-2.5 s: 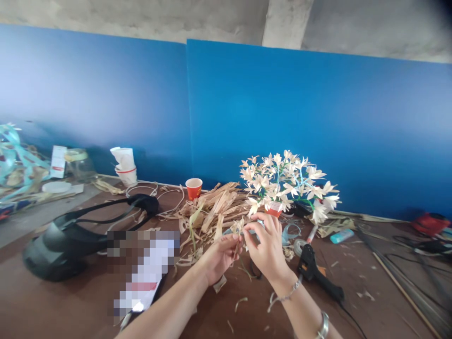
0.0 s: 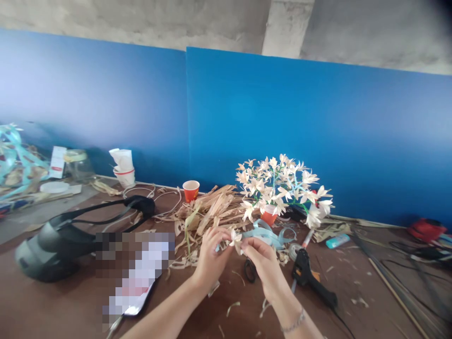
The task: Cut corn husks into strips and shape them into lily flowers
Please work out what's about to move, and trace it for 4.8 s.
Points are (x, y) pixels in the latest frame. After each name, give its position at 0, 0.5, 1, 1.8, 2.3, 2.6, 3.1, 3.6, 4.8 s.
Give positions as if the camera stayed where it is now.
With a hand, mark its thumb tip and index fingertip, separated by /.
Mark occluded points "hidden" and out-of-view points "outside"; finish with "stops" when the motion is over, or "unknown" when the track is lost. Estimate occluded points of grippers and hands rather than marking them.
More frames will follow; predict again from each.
right hand: (242, 243)/(243, 254) (239, 246)/(236, 251) (238, 248)/(236, 255) (245, 242)/(246, 249) (245, 241)/(247, 250) (245, 241)/(248, 251) (246, 240)/(244, 250) (243, 249)/(244, 255) (241, 253)/(240, 251)

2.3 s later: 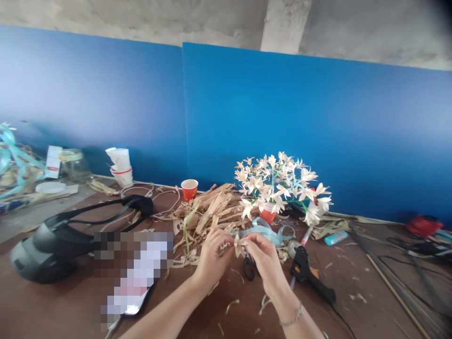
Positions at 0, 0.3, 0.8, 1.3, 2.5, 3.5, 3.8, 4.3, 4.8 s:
small corn husk lily flower: (239, 245) (239, 245) (238, 243) (237, 241) (233, 239) (214, 218) (213, 219) (223, 230) (229, 235)
black-handled scissors: (248, 266) (248, 266) (248, 266) (248, 266) (248, 266) (250, 257) (256, 257) (246, 261) (244, 263)
left hand: (233, 244)/(235, 248) (234, 245)/(235, 248) (232, 243)/(233, 247) (231, 242)/(232, 248) (230, 241)/(229, 243) (219, 226)/(216, 228) (218, 226)/(214, 228) (227, 235)/(220, 238) (232, 240)/(222, 244)
right hand: (244, 239)/(246, 248) (244, 240)/(246, 249) (244, 238)/(243, 248) (242, 247)/(243, 253) (239, 251)/(239, 249) (260, 269)/(250, 255) (255, 264)/(254, 252) (242, 272)/(239, 255) (241, 272)/(237, 260)

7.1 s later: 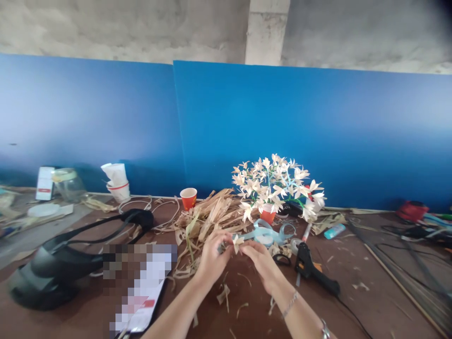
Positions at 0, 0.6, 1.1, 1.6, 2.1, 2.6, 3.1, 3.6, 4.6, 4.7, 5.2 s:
small corn husk lily flower: (237, 242) (242, 249) (241, 249) (239, 246) (239, 246) (239, 248) (249, 249) (239, 254) stops
left hand: (231, 244)/(233, 246) (235, 252)/(239, 250) (232, 251)/(235, 252) (231, 248)/(232, 249) (231, 248)/(231, 249) (231, 248)/(233, 249) (208, 225)/(207, 226) (199, 221)/(201, 221) (207, 231)/(205, 222) (206, 229)/(203, 221) (201, 224)/(200, 220)
right hand: (242, 248)/(242, 255) (244, 251)/(245, 258) (245, 247)/(243, 250) (244, 248)/(244, 255) (244, 247)/(245, 255) (244, 247)/(244, 255) (248, 246)/(245, 251) (271, 234)/(264, 231) (263, 247)/(256, 241) (263, 246)/(256, 237) (275, 237)/(271, 222)

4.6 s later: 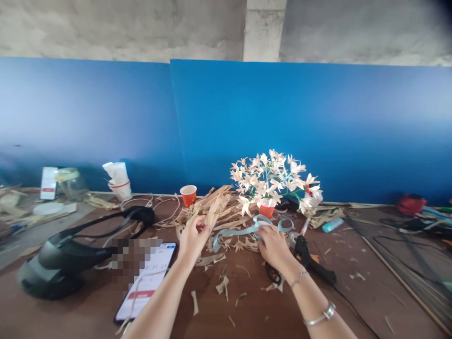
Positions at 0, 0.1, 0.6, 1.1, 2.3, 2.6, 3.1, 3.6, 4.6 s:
black-handled scissors: (272, 272) (272, 272) (272, 272) (272, 272) (272, 272) (272, 272) (272, 272) (272, 272) (274, 254)
dried corn husk piece: hidden hidden (200, 222) (203, 224) (212, 219) (211, 220) (210, 222) (208, 224) (214, 226)
left hand: (207, 226)/(205, 218) (205, 224)/(203, 217) (200, 220)/(199, 216) (210, 225)/(209, 226) (215, 223)/(211, 225) (214, 226)/(213, 224) (213, 224)/(214, 222) (210, 224)/(213, 218) (214, 231)/(215, 220)
right hand: (262, 241)/(254, 235) (262, 239)/(254, 231) (273, 232)/(269, 217) (263, 235)/(255, 227) (279, 229)/(282, 218) (264, 233)/(257, 229) (262, 238)/(253, 234) (277, 230)/(281, 217) (282, 261)/(271, 245)

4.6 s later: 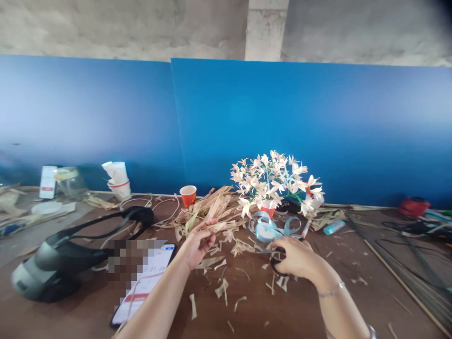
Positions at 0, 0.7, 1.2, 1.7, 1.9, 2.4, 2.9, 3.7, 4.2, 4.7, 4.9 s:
black-handled scissors: (275, 257) (260, 243) (262, 246) (263, 243) (255, 243) (250, 246) (241, 250) (233, 253) stops
dried corn husk piece: (214, 228) (217, 233) (215, 227) (218, 228) (223, 232) (235, 225) (217, 225) (210, 228) (209, 225) (210, 222) (212, 220)
left hand: (214, 232)/(215, 221) (221, 235)/(221, 226) (214, 233)/(214, 215) (217, 229)/(216, 222) (224, 236)/(224, 222) (226, 232)/(223, 234) (224, 232)/(221, 231) (222, 228)/(220, 234) (220, 226)/(218, 232) (216, 224)/(212, 228) (221, 225)/(217, 230)
right hand: (283, 264)/(272, 248) (266, 246)/(253, 236) (254, 247)/(252, 240) (256, 249)/(253, 244) (246, 252)/(245, 239) (255, 248)/(245, 235) (243, 253)/(237, 239) (220, 260)/(225, 256) (220, 257)/(227, 259) (223, 255)/(227, 257) (226, 255)/(227, 256)

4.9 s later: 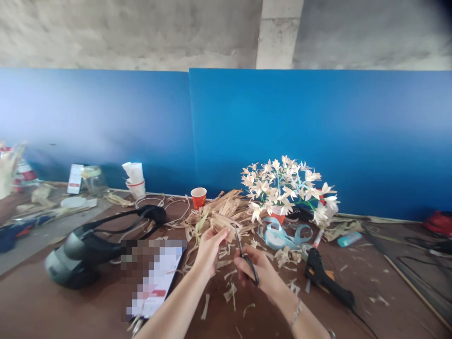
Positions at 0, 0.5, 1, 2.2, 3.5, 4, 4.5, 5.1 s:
left hand: (231, 228)/(227, 233) (234, 232)/(231, 236) (233, 231)/(231, 234) (227, 229)/(223, 238) (225, 226)/(224, 236) (222, 224)/(218, 232) (225, 225)/(223, 232) (225, 226)/(224, 230)
right hand: (236, 258)/(236, 260) (235, 258)/(238, 260) (234, 260)/(239, 263) (234, 259)/(239, 264) (236, 265)/(241, 269) (237, 273)/(240, 274) stops

